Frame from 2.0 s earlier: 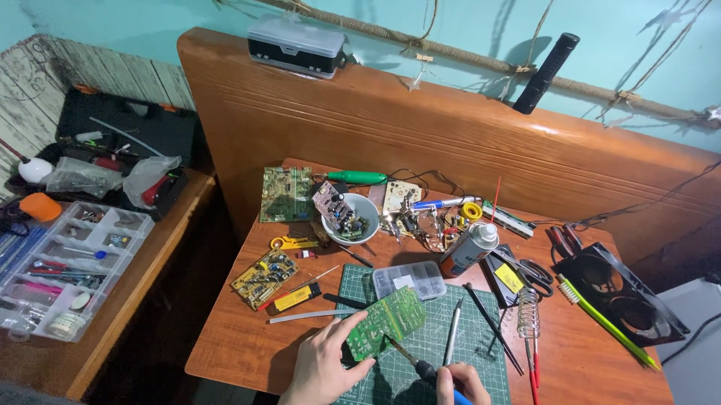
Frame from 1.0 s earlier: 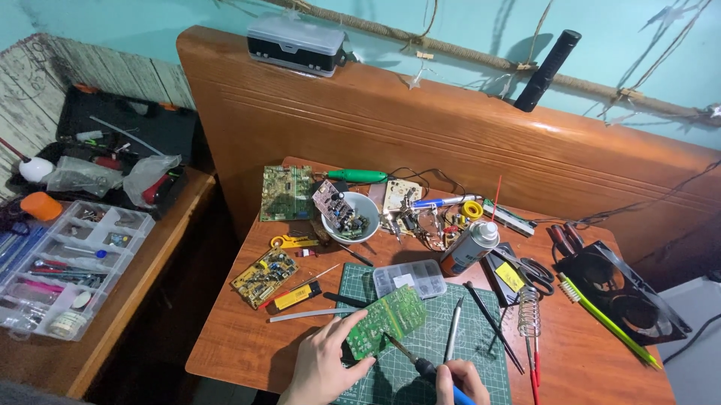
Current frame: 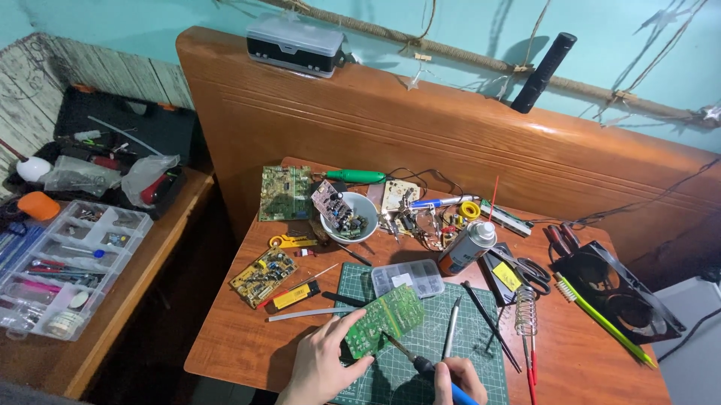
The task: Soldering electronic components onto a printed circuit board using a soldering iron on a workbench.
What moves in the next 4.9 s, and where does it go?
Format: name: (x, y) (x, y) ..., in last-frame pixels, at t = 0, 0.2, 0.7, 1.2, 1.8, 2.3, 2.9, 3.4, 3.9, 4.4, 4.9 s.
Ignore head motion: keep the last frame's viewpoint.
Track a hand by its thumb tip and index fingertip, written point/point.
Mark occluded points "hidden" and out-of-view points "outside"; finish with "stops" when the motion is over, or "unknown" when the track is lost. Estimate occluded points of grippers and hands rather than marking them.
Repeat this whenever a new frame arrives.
right hand: (440, 359)/(436, 374) (442, 361)/(436, 373) (440, 360)/(436, 373) (455, 368)/(444, 374) (446, 367)/(435, 372) (443, 370)/(434, 375) (437, 370)/(429, 374) (441, 370)/(433, 376) (436, 371)/(429, 375) (433, 368)/(428, 374) (445, 368)/(436, 373)

